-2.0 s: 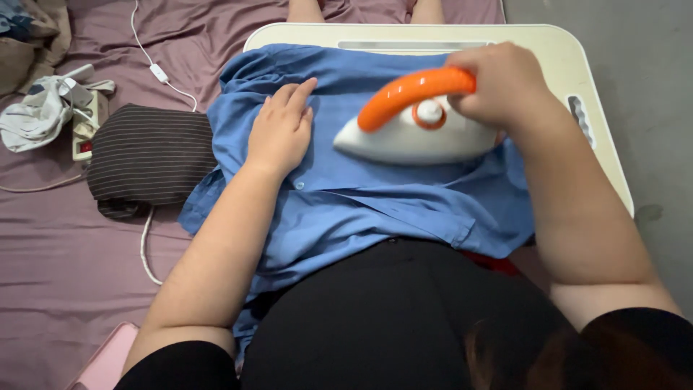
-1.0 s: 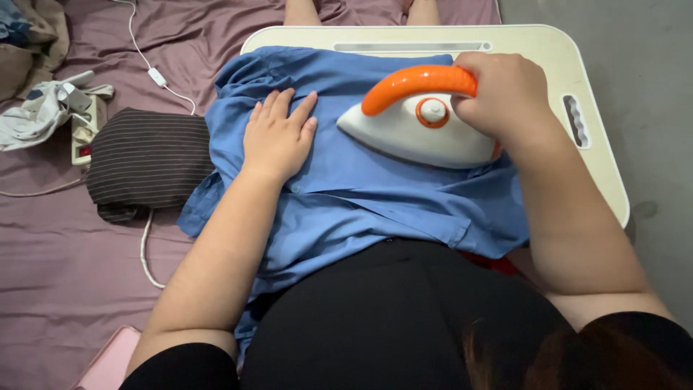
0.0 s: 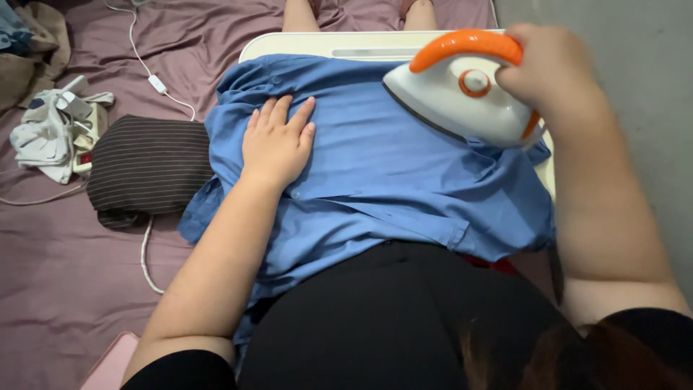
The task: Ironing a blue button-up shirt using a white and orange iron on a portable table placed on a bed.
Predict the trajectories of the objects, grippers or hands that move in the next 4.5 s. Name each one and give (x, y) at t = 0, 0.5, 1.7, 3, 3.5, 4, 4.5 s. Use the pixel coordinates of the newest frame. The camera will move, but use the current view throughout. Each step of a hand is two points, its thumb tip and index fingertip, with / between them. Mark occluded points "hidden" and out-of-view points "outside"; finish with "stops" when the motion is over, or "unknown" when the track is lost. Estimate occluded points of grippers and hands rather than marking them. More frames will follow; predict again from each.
white and orange iron: (468, 91) (489, 88) (541, 70) (629, 75) (620, 75) (606, 55) (611, 40)
left hand: (313, 125)/(311, 97) (313, 125)/(312, 98) (314, 127)/(312, 99) (295, 122)/(285, 101) (296, 122)/(285, 101) stops
right hand: (507, 73)/(504, 49) (531, 72)/(533, 46) (595, 71)/(607, 44) (589, 137)/(616, 116) (565, 140)/(588, 123) (562, 110)/(580, 98) (571, 96)/(595, 72)

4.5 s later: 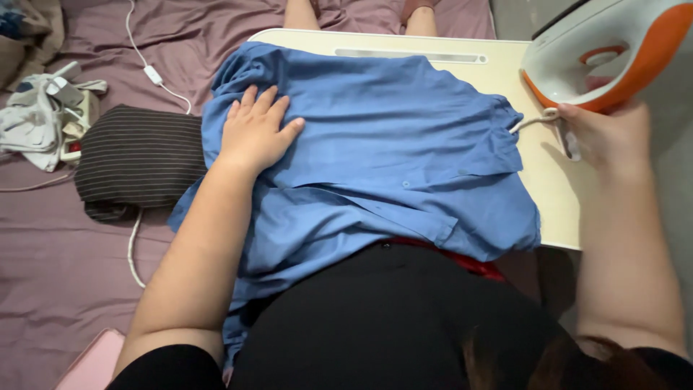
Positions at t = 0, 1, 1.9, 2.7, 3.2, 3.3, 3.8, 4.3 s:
blue button-up shirt: (352, 165) (357, 167) (361, 122) (368, 119) (374, 129) (376, 132) (373, 135) (379, 127)
left hand: (298, 121)/(284, 96) (238, 112)/(225, 121) (279, 91)/(251, 41) (278, 207)/(293, 191) (310, 186)/(305, 168) (288, 175)/(280, 152) (267, 172)/(246, 147) (238, 137)/(233, 132)
right hand: (566, 107)/(590, 84) (449, 124)/(463, 104) (443, 103)/(448, 79) (508, 158)/(503, 150) (535, 160)/(524, 147) (528, 154)/(516, 139) (448, 139)/(442, 122) (541, 65)/(532, 58)

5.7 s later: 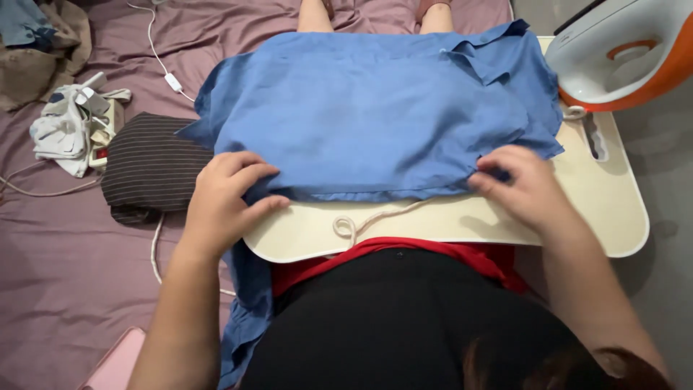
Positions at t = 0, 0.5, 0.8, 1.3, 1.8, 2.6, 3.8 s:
blue button-up shirt: (379, 119) (381, 123) (382, 133) (389, 134) (385, 136) (383, 125) (386, 111)
left hand: (283, 195)/(270, 169) (278, 216)/(282, 203) (296, 237)/(295, 216) (319, 123)/(316, 105) (305, 120)/(292, 104) (318, 78)/(313, 56) (359, 105)/(361, 74)
right hand: (474, 183)/(484, 166) (496, 182)/(504, 172) (497, 215)/(504, 207) (471, 124)/(470, 109) (448, 126)/(454, 99) (445, 82)/(444, 64) (419, 148)/(425, 93)

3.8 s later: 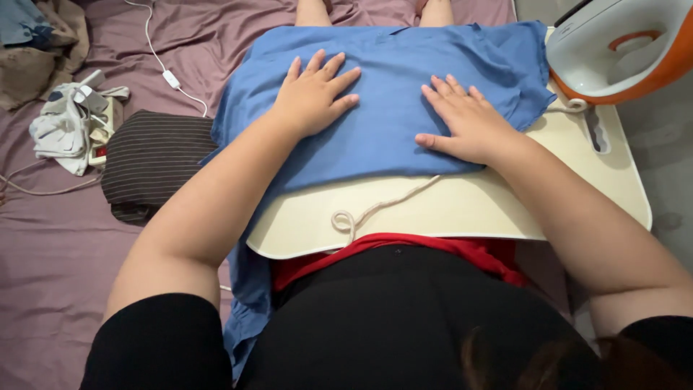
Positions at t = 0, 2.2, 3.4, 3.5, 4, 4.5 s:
white and orange iron: (626, 46) hidden (386, 100) (385, 93) (400, 130) (401, 130)
blue button-up shirt: (384, 106) (363, 116) stops
left hand: (357, 101)/(359, 69) (290, 79)/(271, 45) (289, 102)/(286, 76) (291, 102)/(290, 80) stops

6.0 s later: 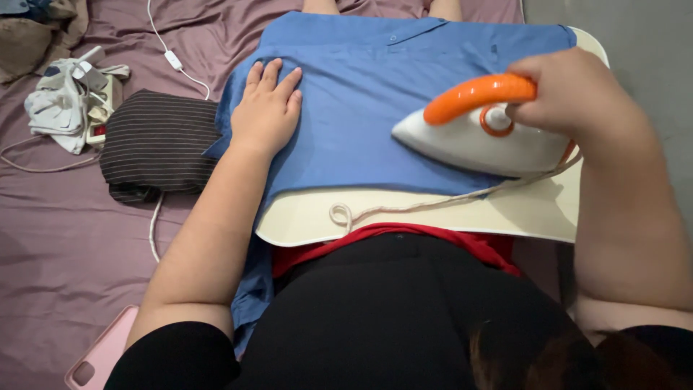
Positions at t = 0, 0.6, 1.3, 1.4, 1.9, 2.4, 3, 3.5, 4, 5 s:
white and orange iron: (487, 128) (506, 131) (517, 120) (519, 112) (523, 113) (524, 97) (391, 68) (408, 60) (424, 59) (458, 58)
left hand: (297, 93)/(299, 70) (298, 96)/(298, 72) (298, 98)/(298, 76) (299, 98)/(298, 76) (298, 99)/(297, 77) (301, 95)/(293, 68) (281, 49)/(264, 23) (319, 80)/(302, 43) (331, 89)/(324, 57) (331, 91)/(328, 63)
right hand: (518, 113)/(509, 87) (536, 116)/(533, 84) (550, 105)/(554, 78) (554, 96)/(559, 73) (557, 97)/(564, 75) (547, 80)/(557, 49) (405, 42)/(400, 18) (427, 34)/(430, 12) (445, 33)/(447, 11) (479, 33)/(490, 14)

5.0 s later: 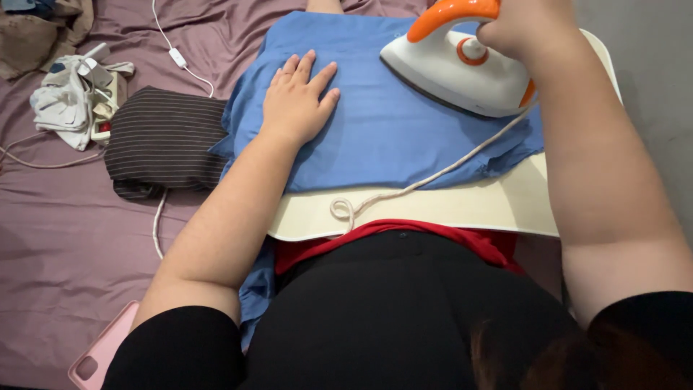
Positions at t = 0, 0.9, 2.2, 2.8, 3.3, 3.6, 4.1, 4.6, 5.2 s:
white and orange iron: (463, 60) (500, 60) (519, 60) (393, 131) (409, 130) (428, 161) (462, 108) (466, 106) (487, 113)
left hand: (336, 92)/(333, 64) (336, 93)/(332, 65) (332, 93)/(329, 62) (291, 64)/(280, 28) (318, 85)/(320, 55) (331, 93)/(331, 64) (337, 104)/(343, 74) stops
right hand: (486, 34)/(497, 15) (524, 39)/(536, 15) (551, 41)/(550, 13) (411, 108)/(404, 88) (431, 112)/(424, 93) (450, 144)/(443, 130) (486, 89)/(489, 65) (495, 87)/(496, 64) (519, 92)/(522, 69)

